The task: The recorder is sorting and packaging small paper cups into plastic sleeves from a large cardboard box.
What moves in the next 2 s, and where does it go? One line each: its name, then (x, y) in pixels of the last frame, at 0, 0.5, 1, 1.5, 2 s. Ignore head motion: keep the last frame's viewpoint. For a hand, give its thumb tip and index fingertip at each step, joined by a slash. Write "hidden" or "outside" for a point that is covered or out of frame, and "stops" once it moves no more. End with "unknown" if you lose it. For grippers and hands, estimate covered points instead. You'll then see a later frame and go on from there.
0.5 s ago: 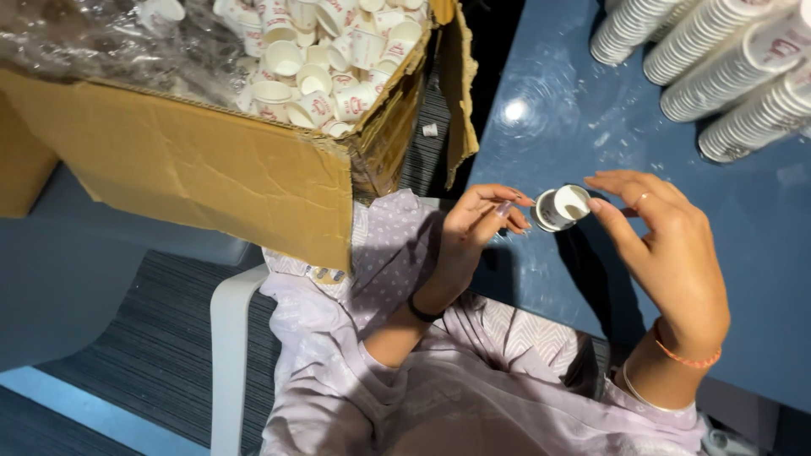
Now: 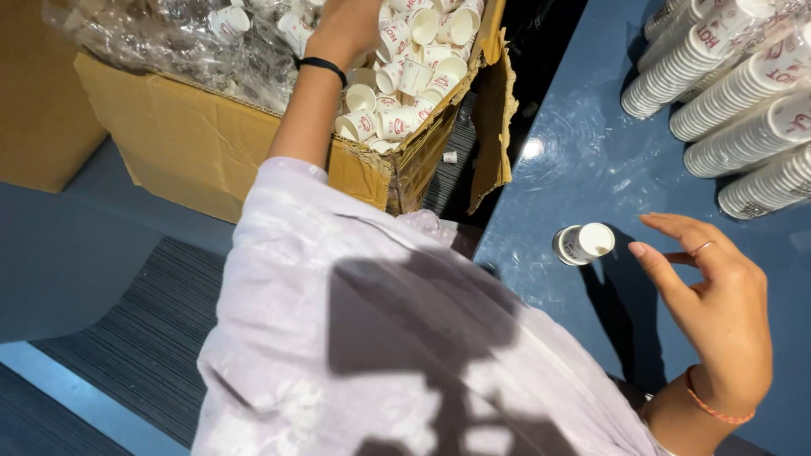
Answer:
bunch of white paper cups with red print: hidden (392, 47) (401, 14) (516, 249) (499, 234)
single white paper cup with red print: hidden hidden hidden (586, 257) (624, 264)
left hand: (369, 34)/(373, 8) (381, 61)/(386, 30) (381, 32)/(392, 3) (504, 252)/(521, 240) (475, 243)/(497, 223)
right hand: (634, 243)/(649, 218) (631, 235)/(644, 207) (659, 230)/(675, 217) (591, 276)/(611, 258) (629, 279)/(642, 258)

